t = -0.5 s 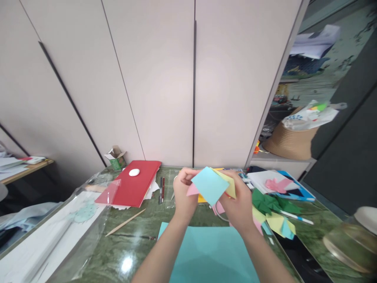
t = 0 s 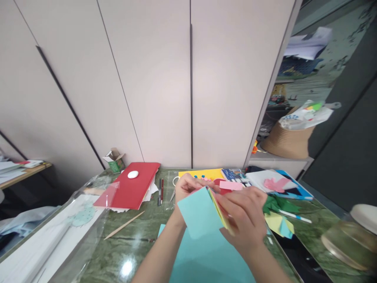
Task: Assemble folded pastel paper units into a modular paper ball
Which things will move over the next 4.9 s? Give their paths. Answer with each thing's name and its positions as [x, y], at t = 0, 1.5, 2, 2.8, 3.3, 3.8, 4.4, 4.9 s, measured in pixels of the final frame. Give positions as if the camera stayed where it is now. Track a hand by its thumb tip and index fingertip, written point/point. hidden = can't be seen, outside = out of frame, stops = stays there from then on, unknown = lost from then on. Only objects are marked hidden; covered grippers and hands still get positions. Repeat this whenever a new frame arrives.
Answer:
pastel modular origami assembly: [205, 211] [213, 236] [217, 238] [213, 241] stops
left hand: [206, 191]/[199, 189] [212, 234]/[209, 231] [214, 236]/[211, 233] [210, 236]/[210, 236] [210, 234]/[211, 233] [209, 237]/[211, 234] [212, 241]/[213, 231] [212, 234]/[213, 231]
right hand: [222, 203]/[215, 197] [216, 232]/[218, 224] [220, 235]/[222, 236] [216, 237]/[215, 236] [216, 237]/[215, 237] [214, 240]/[216, 244] [215, 239]/[216, 244] [215, 237]/[217, 243]

